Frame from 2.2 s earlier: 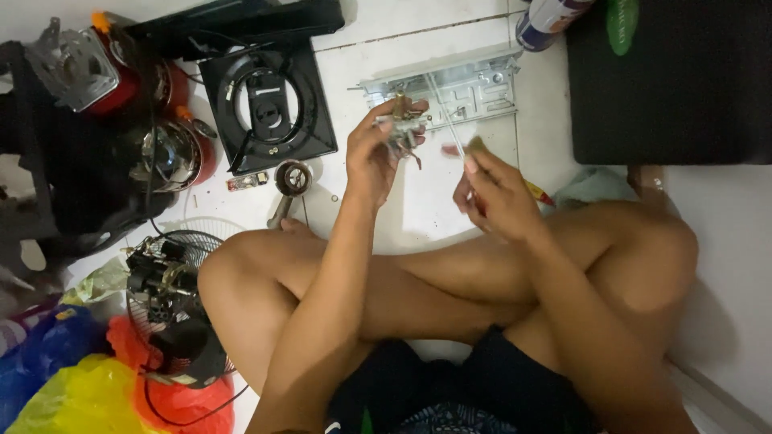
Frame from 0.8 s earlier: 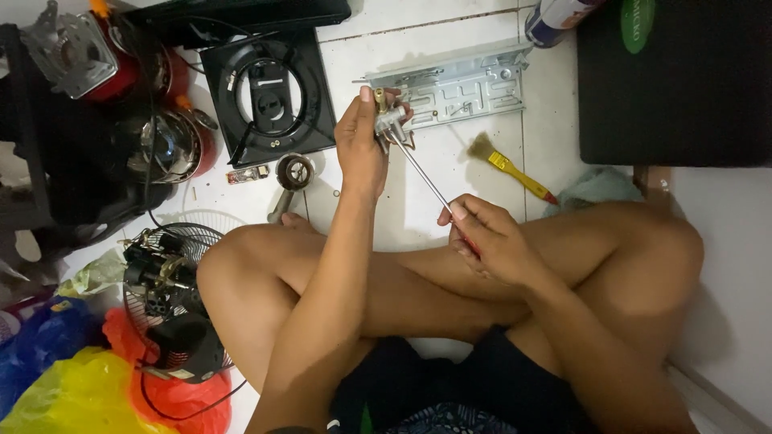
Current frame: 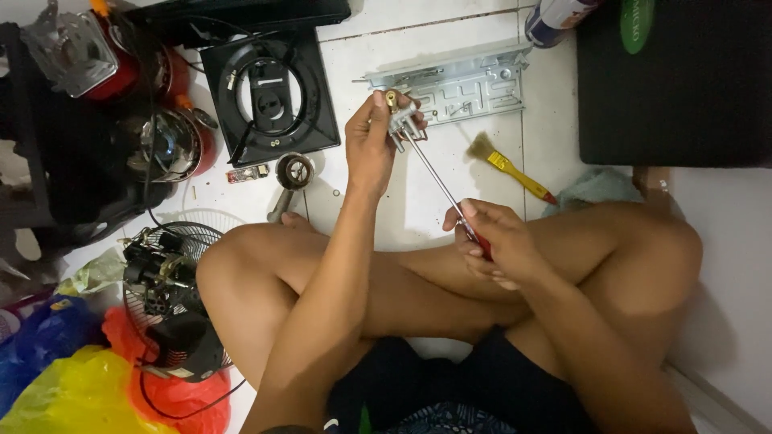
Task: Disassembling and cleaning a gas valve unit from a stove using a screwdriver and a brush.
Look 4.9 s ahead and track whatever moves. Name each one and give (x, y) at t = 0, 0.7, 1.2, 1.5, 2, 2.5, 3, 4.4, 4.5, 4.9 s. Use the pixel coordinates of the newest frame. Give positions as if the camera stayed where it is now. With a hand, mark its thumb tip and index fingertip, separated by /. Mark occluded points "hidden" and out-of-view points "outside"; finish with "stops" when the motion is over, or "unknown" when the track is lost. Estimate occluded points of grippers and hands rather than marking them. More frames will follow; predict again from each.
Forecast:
metal gas valve with brass stem: (402, 118) (405, 119) (403, 118) (403, 114) (402, 116) (395, 116) (391, 115) (383, 114) stops
red-handled screwdriver: (452, 201) (456, 195) (460, 193) (465, 183) (469, 184) (469, 186) (470, 183) (462, 181) stops
left hand: (375, 93)/(407, 102) (381, 93)/(409, 105) (386, 94)/(406, 103) (412, 120)/(416, 96) (408, 137)/(415, 97) (403, 136)/(407, 93) (402, 133)/(405, 92) (395, 130)/(396, 96) stops
right hand: (470, 205)/(449, 225) (468, 203)/(454, 220) (463, 203)/(458, 204) (464, 201)/(479, 194) (478, 199)/(480, 217) (490, 189)/(478, 215) (487, 186)/(486, 215) (480, 192)/(476, 210) (473, 195)/(477, 201) (463, 206)/(484, 195)

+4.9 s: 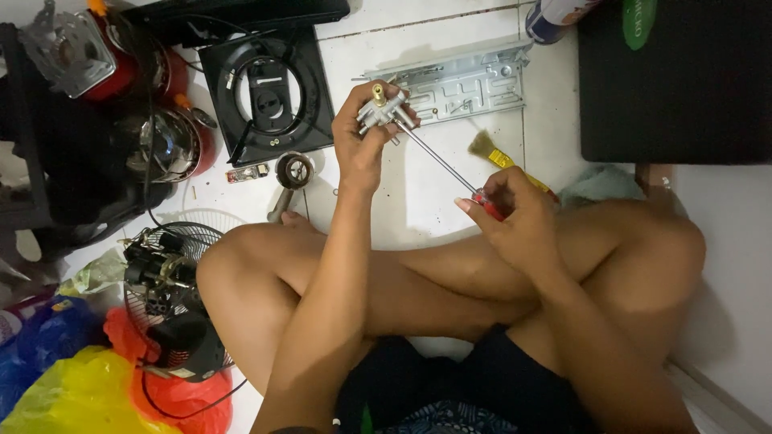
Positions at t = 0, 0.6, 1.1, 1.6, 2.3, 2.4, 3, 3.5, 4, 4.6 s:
metal gas valve with brass stem: (380, 111) (378, 112) (375, 110) (374, 105) (356, 94) (356, 94) (360, 94) stops
red-handled screwdriver: (460, 177) (460, 178) (456, 178) (453, 180) (476, 189) (474, 188) (473, 177) (475, 174) (477, 174) (504, 169)
left hand: (394, 125)/(394, 92) (393, 126)/(390, 93) (390, 127)/(388, 91) (375, 132)/(378, 80) (357, 112)/(351, 66) (362, 115)/(352, 67) (366, 117)/(359, 67) stops
right hand: (462, 204)/(484, 193) (470, 195)/(478, 194) (464, 202)/(478, 194) (462, 206)/(477, 195) (487, 204)/(503, 199) (485, 200)/(500, 198) (484, 180)/(500, 191) (489, 173)/(500, 196) (490, 174)/(499, 199) (507, 183)/(529, 204)

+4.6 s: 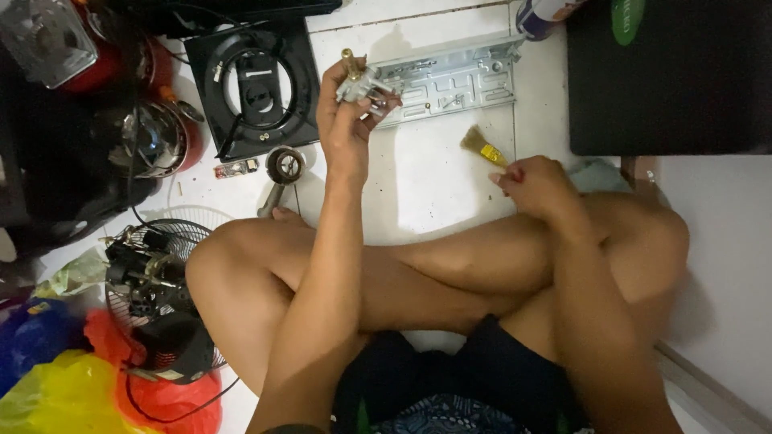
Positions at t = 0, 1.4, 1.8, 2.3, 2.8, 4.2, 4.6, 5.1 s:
metal gas valve with brass stem: (359, 87) (348, 84) (347, 85) (349, 84) (352, 84) (359, 95) (361, 102) (354, 105)
red-handled screwdriver: (495, 164) (477, 165) (477, 165) (477, 155) (439, 172) (416, 182) (401, 199) (404, 198)
left hand: (363, 108)/(358, 60) (351, 105)/(342, 56) (351, 106)/(343, 59) (354, 106)/(345, 58) (355, 106)/(344, 57) (337, 83)/(354, 72) (332, 82)/(367, 88) (303, 90)/(362, 84)
right hand: (498, 178)/(519, 199) (503, 191)/(505, 192) (500, 192)/(504, 194) (498, 189)/(502, 188) (460, 194)/(462, 193) (428, 208)/(422, 232) (412, 219)/(415, 250) (413, 219)/(417, 248)

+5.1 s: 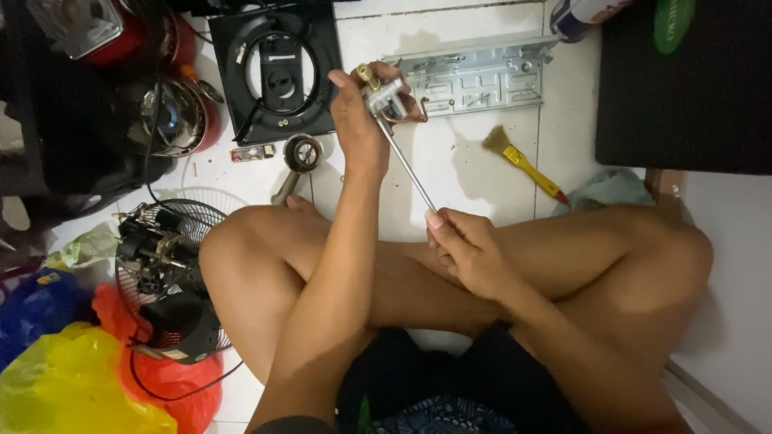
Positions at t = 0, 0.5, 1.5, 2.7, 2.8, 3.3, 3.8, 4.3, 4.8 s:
metal gas valve with brass stem: (382, 96) (382, 96) (398, 94) (398, 94) (399, 93) (403, 92) (401, 90) stops
red-handled screwdriver: (425, 197) (427, 200) (437, 191) (448, 176) (449, 175) (459, 175) stops
left hand: (332, 77)/(393, 75) (332, 77)/(391, 78) (364, 70)/(410, 79) (358, 71)/(403, 65) (357, 72)/(406, 67) (365, 71)/(412, 71) (368, 71)/(405, 62) (380, 73)/(410, 63) (400, 108)/(409, 65)
right hand: (433, 218)/(434, 249) (440, 212)/(436, 247) (453, 203)/(453, 244) (456, 193)/(469, 213) (455, 192)/(470, 211) (476, 181)/(476, 210) (471, 182)/(475, 200) (454, 194)/(488, 193) (473, 185)/(487, 186)

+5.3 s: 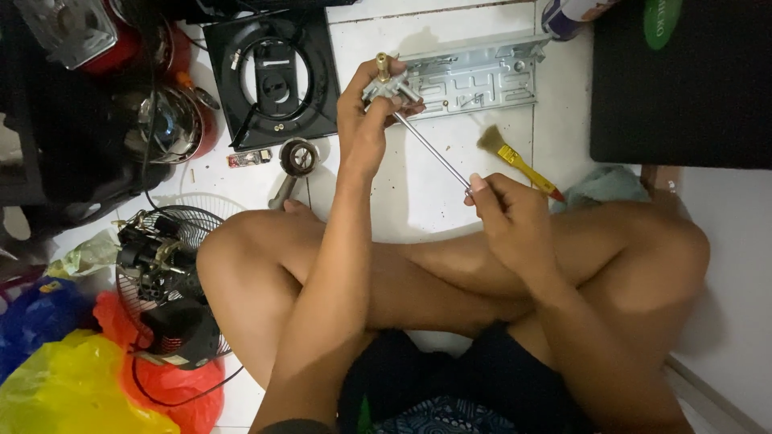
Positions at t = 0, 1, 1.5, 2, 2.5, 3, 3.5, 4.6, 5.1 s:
metal gas valve with brass stem: (387, 88) (391, 90) (396, 91) (397, 89) (392, 88) (433, 107) (446, 113) (444, 115) (435, 114)
red-handled screwdriver: (456, 174) (460, 167) (466, 163) (468, 161) (466, 160) (488, 123) (449, 122) (438, 121) (454, 112)
left hand: (393, 107)/(402, 67) (392, 104)/(406, 70) (395, 107)/(409, 71) (398, 106)/(411, 69) (394, 103)/(406, 68) (433, 111)/(444, 86) (458, 119)/(464, 97) (446, 123)/(457, 102) (438, 121)/(450, 95)
right hand: (474, 184)/(467, 204) (471, 186)/(487, 182) (479, 176)/(489, 176) (474, 184)/(492, 171) (477, 185)/(493, 172) (465, 156)/(472, 152) (461, 140)/(462, 136) (456, 146)/(459, 136) (458, 137)/(461, 134)

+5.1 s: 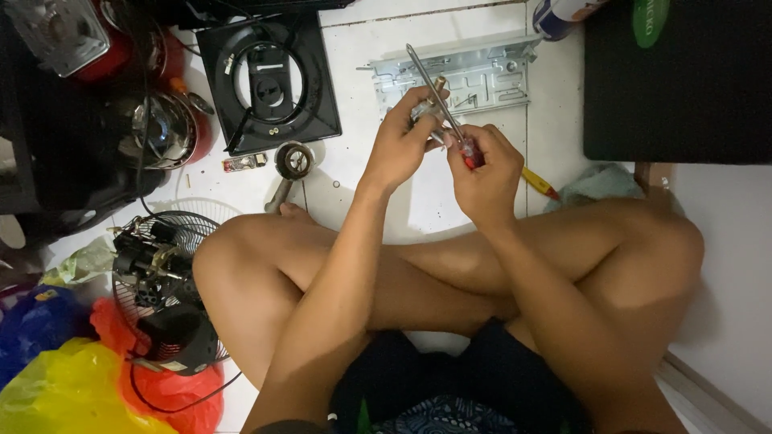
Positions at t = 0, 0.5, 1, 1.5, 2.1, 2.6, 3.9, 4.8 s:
metal gas valve with brass stem: (428, 113) (335, 79) (355, 77) (374, 85) (390, 94) (418, 110) (371, 92) (397, 147)
red-handled screwdriver: (446, 111) (443, 127) (432, 130) (426, 160) (415, 191) (421, 193) stops
bent copper tube: hidden hidden hidden (399, 102) (421, 124) (450, 137) (432, 154) (446, 141)
left hand: (431, 121)/(443, 95) (341, 83)/(338, 48) (360, 85)/(360, 49) (366, 92)/(379, 54) (380, 106)/(398, 66) (416, 121)/(432, 88) (377, 90)/(381, 72) (395, 157)/(399, 154)
right hand: (452, 136)/(454, 134) (445, 159)/(451, 162) (443, 154)/(451, 158) (435, 178)/(439, 175) (436, 193)/(439, 182) (435, 145)/(442, 130) (443, 135)/(444, 132) (448, 142)/(450, 141)

